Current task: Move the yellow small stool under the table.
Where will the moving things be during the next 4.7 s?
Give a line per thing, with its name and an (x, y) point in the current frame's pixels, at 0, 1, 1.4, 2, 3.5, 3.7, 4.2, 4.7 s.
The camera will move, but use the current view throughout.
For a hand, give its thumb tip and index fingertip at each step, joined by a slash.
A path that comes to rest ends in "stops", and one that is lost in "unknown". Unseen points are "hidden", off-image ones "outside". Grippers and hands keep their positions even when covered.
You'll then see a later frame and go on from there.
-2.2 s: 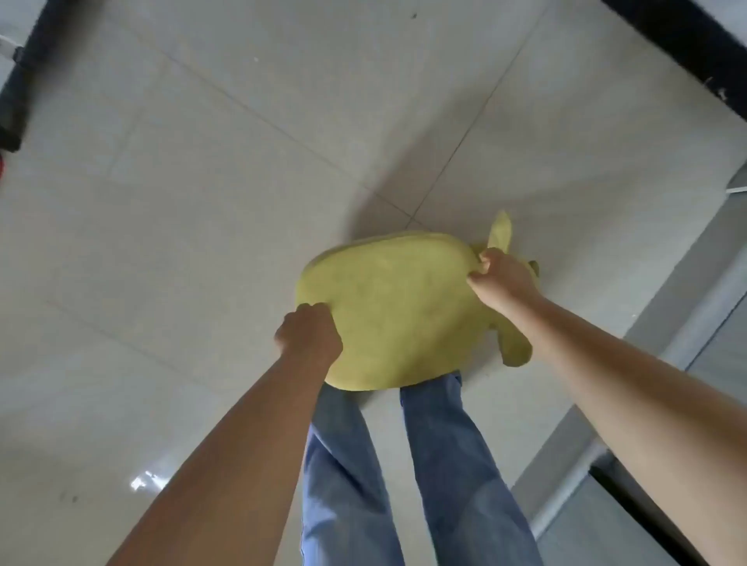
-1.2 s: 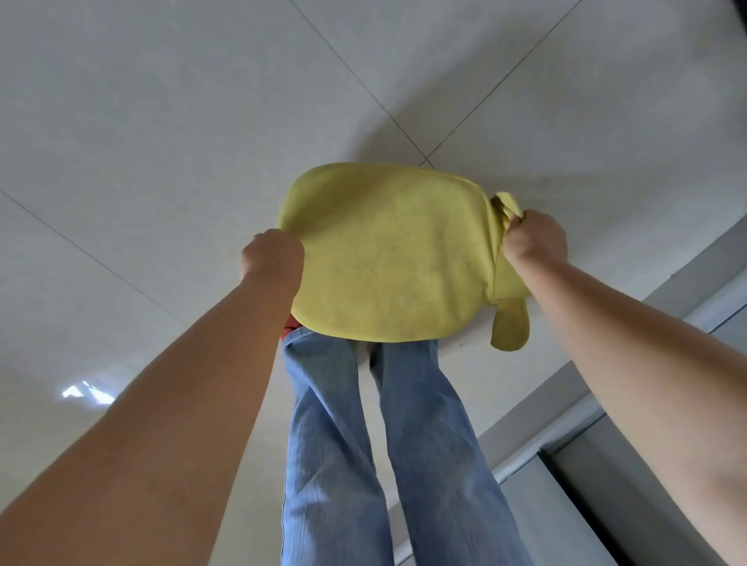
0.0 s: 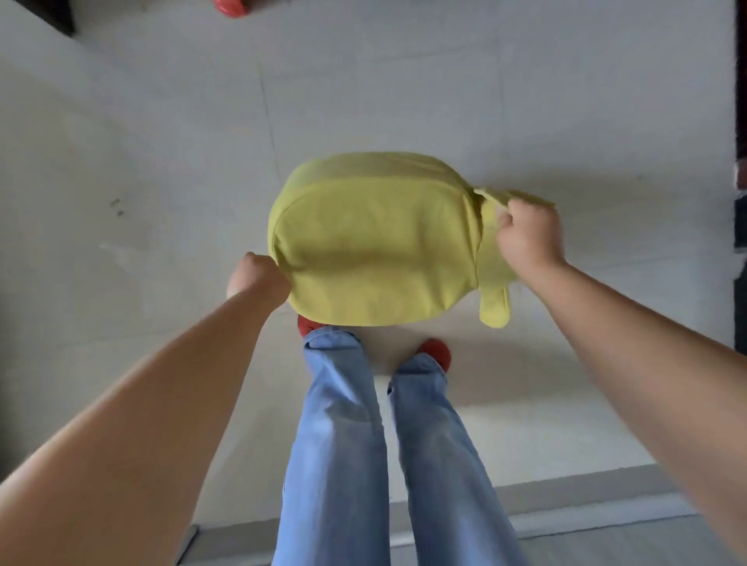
yellow elephant-shaped stool: (385, 239) outside (23, 20) (88, 29) outside outside outside outside
left hand: (268, 279)/(267, 280) outside outside outside (73, 47)/(83, 77) (76, 52)/(92, 65) outside outside
right hand: (503, 204)/(510, 220) (133, 44)/(169, 65) (128, 61)/(155, 83) (142, 104)/(156, 120) (122, 21)/(134, 53) (122, 12)/(141, 44) outside outside

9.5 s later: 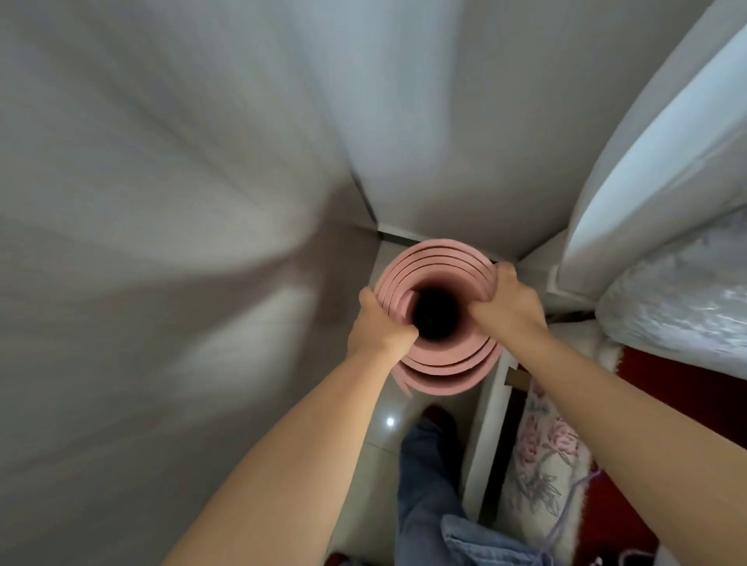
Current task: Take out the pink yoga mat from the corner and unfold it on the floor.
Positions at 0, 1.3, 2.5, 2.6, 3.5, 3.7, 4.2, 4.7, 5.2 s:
pink yoga mat: (438, 321) outside outside outside outside outside outside outside outside
left hand: (407, 328)/(375, 297) outside outside outside outside outside outside outside outside
right hand: (475, 304)/(491, 269) outside outside outside outside outside outside outside outside

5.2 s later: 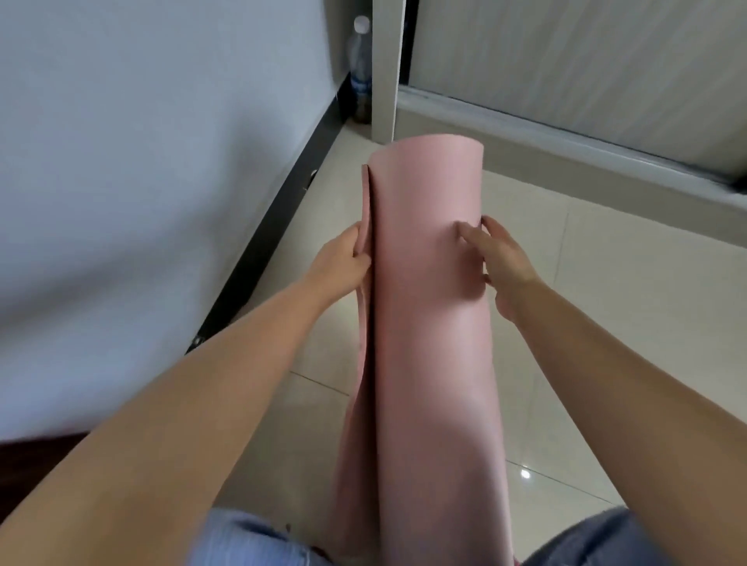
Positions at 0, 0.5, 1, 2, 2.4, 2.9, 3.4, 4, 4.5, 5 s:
pink yoga mat: (427, 350) (420, 374) (412, 372) (377, 365) (403, 364) (445, 381) (467, 390) (496, 402) (513, 400) (543, 410)
left hand: (359, 253)/(378, 229) (345, 323)/(338, 316) (332, 342)/(332, 326) (304, 372)/(313, 359) (329, 387)/(314, 352) (338, 374)/(348, 348) (426, 396)/(433, 363) (456, 406)/(437, 357) (475, 402)/(462, 367) (520, 440)/(510, 384)
right hand: (458, 223)/(470, 216) (434, 344)/(464, 320) (425, 360)/(454, 353) (387, 350)/(359, 329) (386, 344)/(411, 312) (484, 389)/(453, 351) (477, 412)/(513, 355) (582, 427)/(580, 402) (622, 459)/(599, 416) (635, 458)/(669, 433)

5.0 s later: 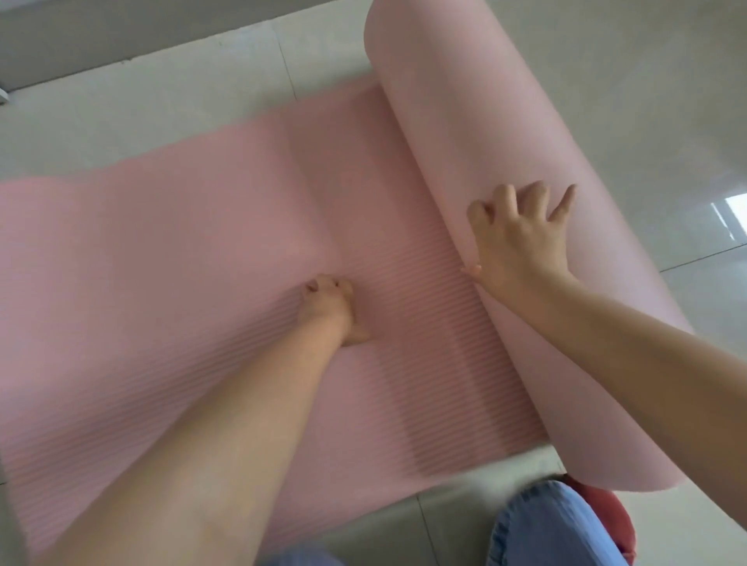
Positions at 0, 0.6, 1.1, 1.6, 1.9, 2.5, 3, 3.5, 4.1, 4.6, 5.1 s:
pink yoga mat: (362, 286) (437, 251) (441, 256) (449, 267) (438, 271) (435, 263) (444, 270) (447, 278) (546, 251) (623, 219) (653, 196)
left hand: (371, 334)/(333, 281) (369, 310)/(332, 284) (469, 290)/(419, 226) (468, 307)/(424, 239) (469, 304)/(425, 233) (471, 300)/(424, 232) (465, 304)/(421, 233) (462, 304)/(420, 233) (526, 262)/(501, 214) (633, 227)/(580, 198) (639, 235)/(586, 185)
right hand: (467, 266)/(482, 210) (549, 205)/(597, 107) (568, 196)/(616, 98) (576, 219)/(632, 126) (578, 207)/(621, 107) (562, 210)/(611, 110) (581, 215)/(628, 113) (540, 247)/(518, 240) (690, 197)/(689, 143) (728, 130)/(726, 97) outside/(732, 105)

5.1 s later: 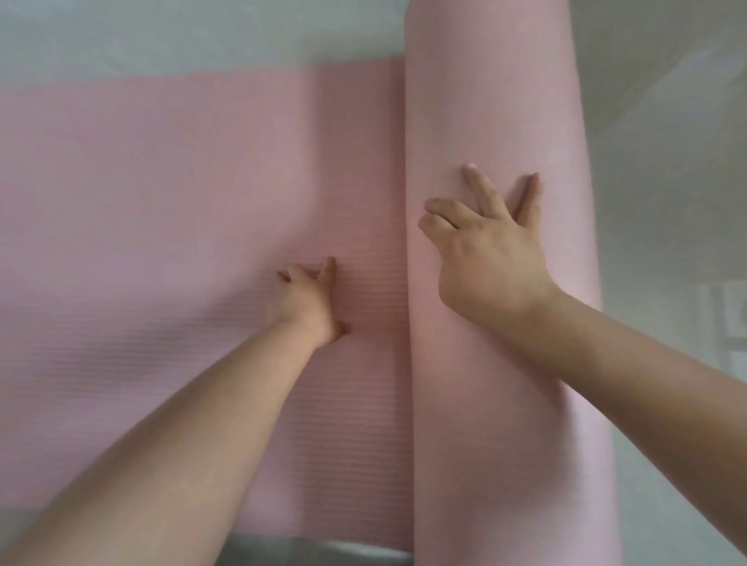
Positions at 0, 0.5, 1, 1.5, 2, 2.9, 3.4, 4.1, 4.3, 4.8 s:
pink yoga mat: (327, 298) (340, 296) (334, 309) (356, 315) (392, 319) (570, 326) (632, 304) (673, 294) (682, 286) (714, 285)
left hand: (350, 330)/(327, 254) (375, 336)/(323, 251) (369, 340)/(325, 254) (360, 336)/(325, 253) (392, 300)/(385, 264) (620, 330)/(621, 271) (651, 327)/(654, 265) (732, 308)/(671, 263) outside/(692, 253) (740, 311)/(742, 220)
right hand: (452, 246)/(423, 219) (443, 259)/(433, 233) (434, 290)/(441, 265) (530, 292)/(521, 242) (638, 300)/(621, 270) outside outside outside outside outside

